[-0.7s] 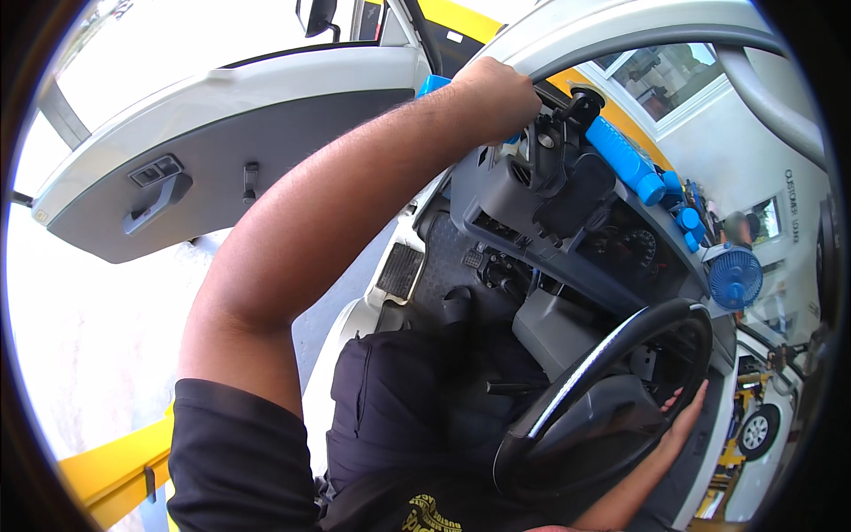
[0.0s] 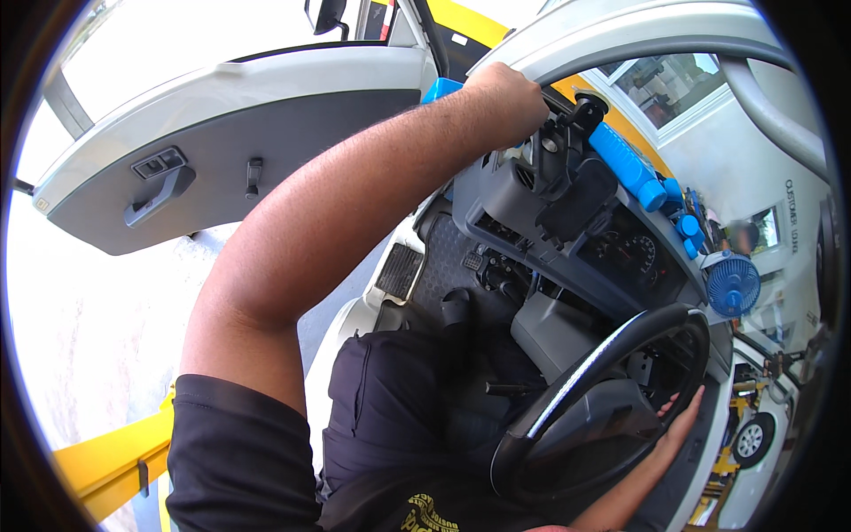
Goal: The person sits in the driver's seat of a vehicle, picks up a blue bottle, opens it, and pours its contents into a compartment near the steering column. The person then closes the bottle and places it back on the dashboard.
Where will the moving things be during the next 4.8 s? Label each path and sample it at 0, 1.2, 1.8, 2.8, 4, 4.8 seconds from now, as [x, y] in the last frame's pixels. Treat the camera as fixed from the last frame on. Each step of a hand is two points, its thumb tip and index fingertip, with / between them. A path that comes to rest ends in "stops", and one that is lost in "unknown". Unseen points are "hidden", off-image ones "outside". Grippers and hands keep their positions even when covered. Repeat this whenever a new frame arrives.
left hand: [494, 132]/[503, 124] [516, 129]/[521, 125] [503, 134]/[516, 122] [511, 129]/[521, 116] [516, 140]/[535, 118] [514, 128]/[524, 117]

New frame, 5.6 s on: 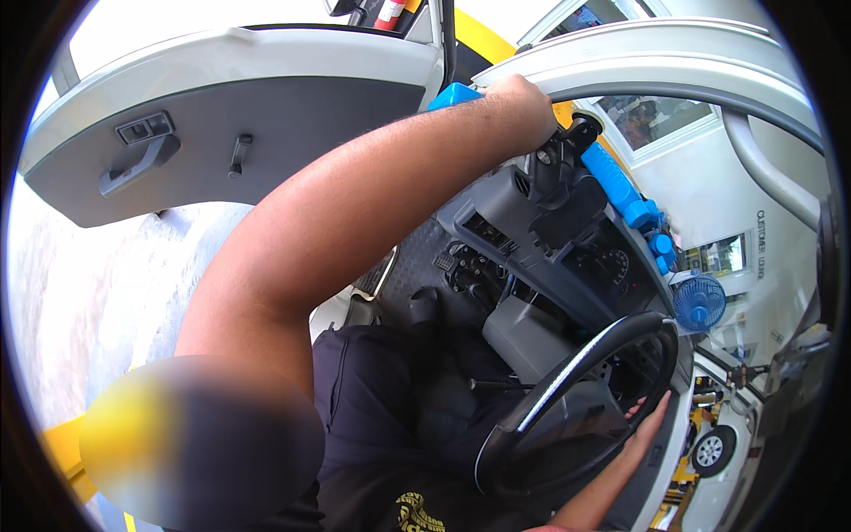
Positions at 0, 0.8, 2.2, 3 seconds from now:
blue plastic bottle: [457, 97] [471, 113] stops
left hand: [507, 143]/[521, 130] [486, 122]/[495, 120] [487, 122]/[496, 122] [491, 131]/[493, 126]
right hand: [673, 391]/[646, 400] [671, 392]/[642, 402] [668, 394]/[641, 402] [551, 155]/[551, 152]

